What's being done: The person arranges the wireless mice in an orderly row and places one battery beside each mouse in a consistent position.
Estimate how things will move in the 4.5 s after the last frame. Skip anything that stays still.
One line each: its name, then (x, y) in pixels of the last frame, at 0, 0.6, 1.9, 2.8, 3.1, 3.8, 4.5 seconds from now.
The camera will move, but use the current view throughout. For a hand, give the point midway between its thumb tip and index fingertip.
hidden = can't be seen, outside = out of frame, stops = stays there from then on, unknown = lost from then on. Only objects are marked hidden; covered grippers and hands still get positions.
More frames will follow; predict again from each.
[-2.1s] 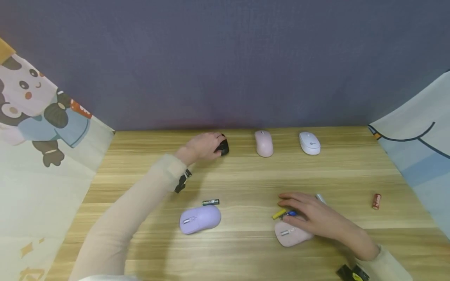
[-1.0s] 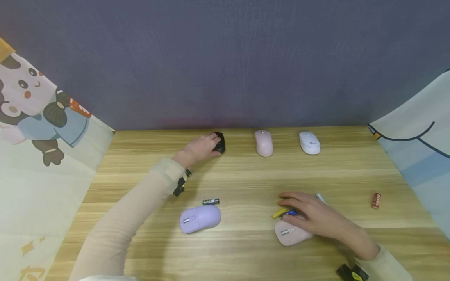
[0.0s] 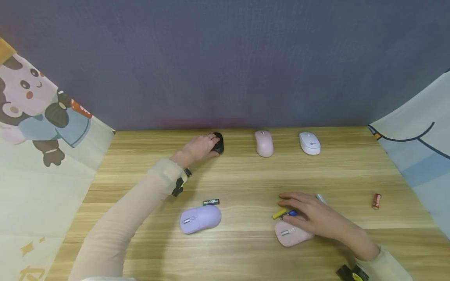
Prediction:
left hand: (220, 147) (219, 146) (217, 162) (213, 193) (210, 199) (209, 212) (206, 220)

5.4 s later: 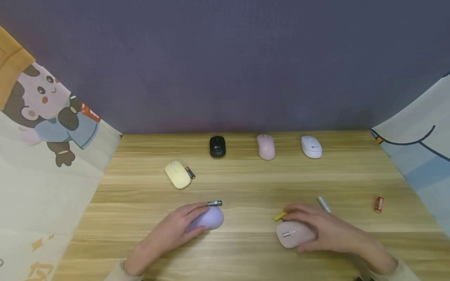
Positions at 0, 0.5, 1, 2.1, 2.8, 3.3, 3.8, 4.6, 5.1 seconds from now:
pale pink mouse with silver wheel: (295, 234) (295, 234) (296, 233) (300, 224) (314, 189) (306, 192) (307, 192) (316, 176) (323, 171)
blue battery: (294, 219) (294, 219) (294, 219) (294, 219) (294, 219) (311, 245) (322, 258) hidden hidden
left hand: (210, 221) (209, 221) (209, 221) (209, 220) (210, 221) outside outside (319, 280) (312, 262)
right hand: (292, 237) (293, 238) (293, 238) (298, 227) (313, 193) (305, 194) (307, 194) (318, 177) (325, 169)

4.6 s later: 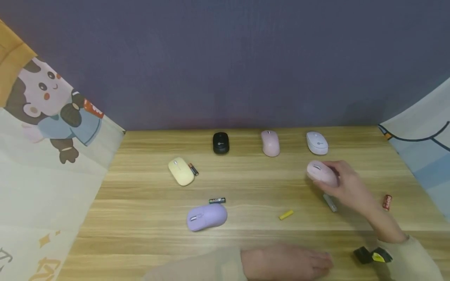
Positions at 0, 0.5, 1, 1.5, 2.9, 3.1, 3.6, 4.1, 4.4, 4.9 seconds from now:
left hand: (323, 280) (317, 261) (308, 253) (307, 249) (305, 246) (305, 246) (306, 248) (294, 234) (265, 217) (221, 201)
right hand: (324, 175) (331, 167) (332, 167) (330, 167) (329, 167) (329, 167) (334, 162) (334, 164) (334, 166) (330, 168)

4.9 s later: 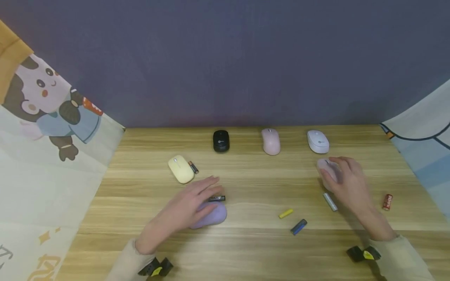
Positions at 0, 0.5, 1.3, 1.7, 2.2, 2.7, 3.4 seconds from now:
purple wireless mouse: (207, 215) (207, 215) (207, 215) (209, 209) (216, 192) (234, 179) (257, 176)
left hand: (221, 200) (208, 206) (211, 216) (210, 210) (218, 192) (237, 179) (259, 176)

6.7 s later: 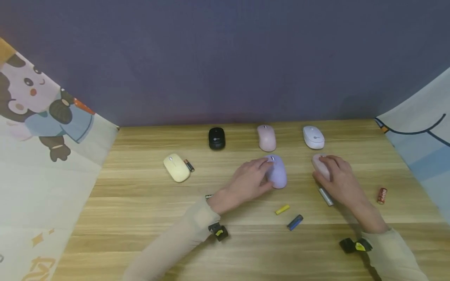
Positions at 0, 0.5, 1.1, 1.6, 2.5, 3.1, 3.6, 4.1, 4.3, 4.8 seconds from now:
pale yellow wireless mouse: (176, 168) (176, 168) (176, 168) (176, 168) (174, 168) (168, 166) (167, 165) (167, 163) (170, 160) (193, 157)
left hand: (276, 174) (256, 171) (224, 166) (193, 163) (178, 168) (171, 165) (170, 165) (169, 164) (172, 161) (196, 158)

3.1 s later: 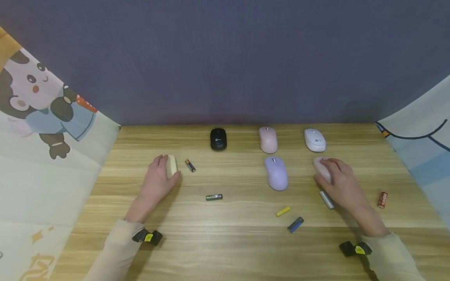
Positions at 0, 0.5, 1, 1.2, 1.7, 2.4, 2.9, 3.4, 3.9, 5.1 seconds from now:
pale yellow wireless mouse: (169, 166) (168, 164) (168, 163) (172, 160) (195, 158) (221, 165) (223, 167) (223, 169) stops
left hand: (172, 165) (171, 165) (170, 164) (173, 161) (197, 159) (223, 167) (226, 167) (227, 170) (227, 169) (229, 173)

